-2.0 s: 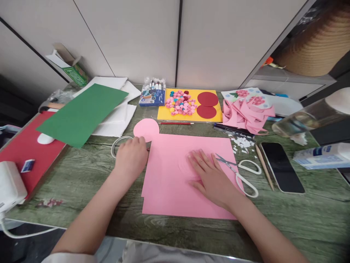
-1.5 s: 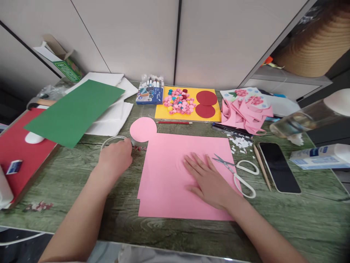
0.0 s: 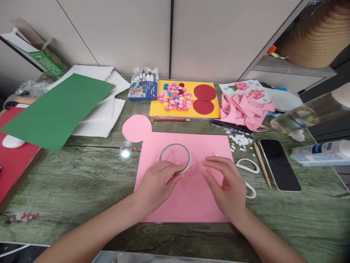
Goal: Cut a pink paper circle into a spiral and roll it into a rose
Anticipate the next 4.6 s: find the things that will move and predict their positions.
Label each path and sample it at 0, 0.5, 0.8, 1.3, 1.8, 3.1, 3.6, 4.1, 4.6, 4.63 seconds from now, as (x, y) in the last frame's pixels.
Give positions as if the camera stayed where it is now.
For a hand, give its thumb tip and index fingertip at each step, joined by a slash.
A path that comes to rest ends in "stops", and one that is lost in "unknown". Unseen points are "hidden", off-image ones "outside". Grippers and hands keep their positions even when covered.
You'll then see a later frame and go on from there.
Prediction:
white tape roll: (175, 159) (177, 163) (178, 164) (156, 140) (136, 135) stops
small white tape piece: hidden hidden hidden (212, 152) (190, 165) (191, 178) (189, 177) (187, 176) stops
left hand: (181, 174)/(184, 168) (182, 179)/(188, 173) (181, 183)/(189, 177) (164, 155)/(167, 150) (181, 168)/(185, 164) (185, 182)/(189, 179) (183, 180)/(184, 173) (183, 181)/(184, 181) (181, 177)/(182, 178) (181, 177)/(183, 178)
right hand: (205, 171)/(201, 164) (198, 175)/(195, 175) (199, 177)/(196, 180) (220, 155)/(213, 151) (202, 181)/(192, 164) (195, 177)/(193, 180) (194, 178)/(192, 180) (191, 179)/(188, 180) (192, 180)/(189, 165) (194, 179)/(191, 163)

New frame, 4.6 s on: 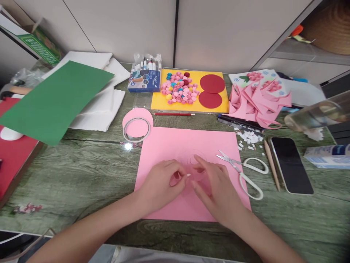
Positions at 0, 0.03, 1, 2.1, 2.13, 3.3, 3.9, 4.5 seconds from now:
small white tape piece: (189, 175) (189, 175) hidden (176, 144) (176, 145) (181, 159) (188, 167) hidden
small white tape piece: hidden hidden hidden (215, 151) (215, 151) (188, 173) (196, 178) (211, 188)
left hand: (184, 176)/(185, 178) (184, 176)/(185, 178) (185, 185)/(185, 187) (176, 153)/(175, 145) (176, 153)/(175, 145) (189, 176)/(183, 160) (197, 183)/(186, 168) (177, 106)/(180, 94)
right hand: (196, 180)/(193, 164) (198, 179)/(195, 162) (195, 182)/(194, 185) (223, 164)/(216, 152) (222, 164)/(215, 152) (207, 177)/(201, 168) (203, 180)/(201, 182) (222, 189)/(219, 195)

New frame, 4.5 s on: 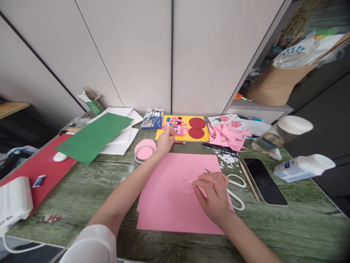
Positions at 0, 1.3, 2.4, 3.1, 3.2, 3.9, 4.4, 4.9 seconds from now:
small white tape piece: (191, 182) (197, 174) (202, 167) hidden hidden hidden hidden hidden
left hand: (174, 137)/(175, 130) (184, 129)/(184, 122) (201, 168)/(196, 159) (201, 169)/(196, 161) (201, 168)/(196, 161) (201, 169)/(196, 162) (201, 169)/(196, 163) (200, 166)/(194, 159)
right hand: (198, 183)/(195, 184) (201, 176)/(200, 177) (206, 167)/(204, 170) (205, 167)/(205, 171) (205, 167)/(205, 171) (205, 167)/(204, 170) (205, 169)/(202, 170) (209, 172)/(200, 169)

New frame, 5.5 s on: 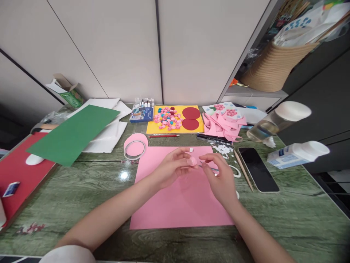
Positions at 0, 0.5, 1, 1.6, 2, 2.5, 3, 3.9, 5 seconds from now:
small pink paper rose: (199, 163) (201, 165) (186, 170) (188, 171) (188, 171) (188, 171) (197, 147) (195, 128) (195, 128)
small white tape piece: (191, 150) (184, 150) (197, 156) (197, 151) (195, 151) (188, 152) (181, 154) (178, 173) (178, 184)
left hand: (194, 161)/(193, 152) (188, 154)/(187, 152) (189, 154)/(199, 157) (185, 154)/(197, 151) (186, 153)/(195, 152) (187, 152)/(194, 151) (168, 146)/(184, 154) (171, 171)/(179, 174) (170, 176)/(178, 183)
right hand: (205, 164)/(200, 160) (201, 165)/(196, 162) (187, 170)/(196, 161) (190, 170)/(201, 155) (189, 171)/(200, 162) (189, 170)/(194, 166) (195, 148)/(194, 146) (183, 173)/(182, 172) (181, 185)/(185, 193)

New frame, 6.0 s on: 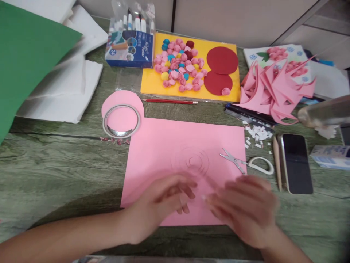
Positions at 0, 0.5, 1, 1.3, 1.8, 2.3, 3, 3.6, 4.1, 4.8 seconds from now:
small white tape piece: (196, 179) (194, 164) (192, 162) (192, 162) hidden hidden (192, 161) stops
left hand: (185, 194)/(197, 184) (186, 191)/(191, 169) (186, 190)/(190, 169) (186, 191)/(190, 169) (189, 190)/(191, 168) (189, 185)/(191, 166) (189, 186)/(191, 168) (189, 186)/(191, 168) (190, 184)/(192, 163) (183, 180)/(193, 166)

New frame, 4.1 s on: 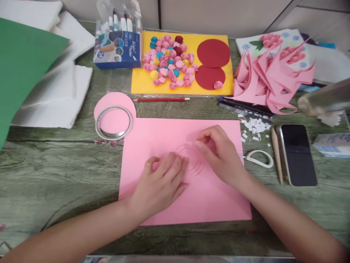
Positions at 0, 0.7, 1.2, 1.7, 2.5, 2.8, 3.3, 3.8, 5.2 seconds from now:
white-handled scissors: (254, 159) (254, 159) (254, 159) (254, 159) (254, 159) (254, 159) (242, 163) (241, 172) (225, 185)
pink paper spiral: (189, 158) (189, 158) (183, 151) (186, 153) (184, 161) (183, 161) (181, 162) (180, 163) (182, 167)
small white tape piece: (187, 159) (187, 159) (186, 156) (188, 160) (190, 164) (190, 164) (190, 165) stops
left hand: (185, 182)/(187, 161) (178, 178)/(187, 164) (178, 142)/(181, 141) (182, 144)/(185, 142) (186, 150)/(187, 147) (184, 147)/(183, 149) (182, 146)/(182, 149) (181, 150)/(180, 153) (181, 155)/(182, 158)
right hand: (199, 142)/(199, 142) (198, 139)/(194, 136) (196, 141)/(194, 143) (198, 143)/(193, 136) (203, 153)/(201, 150) (204, 155)/(201, 150) (245, 173)/(250, 161) (244, 184)/(241, 176) (218, 195)/(229, 190)

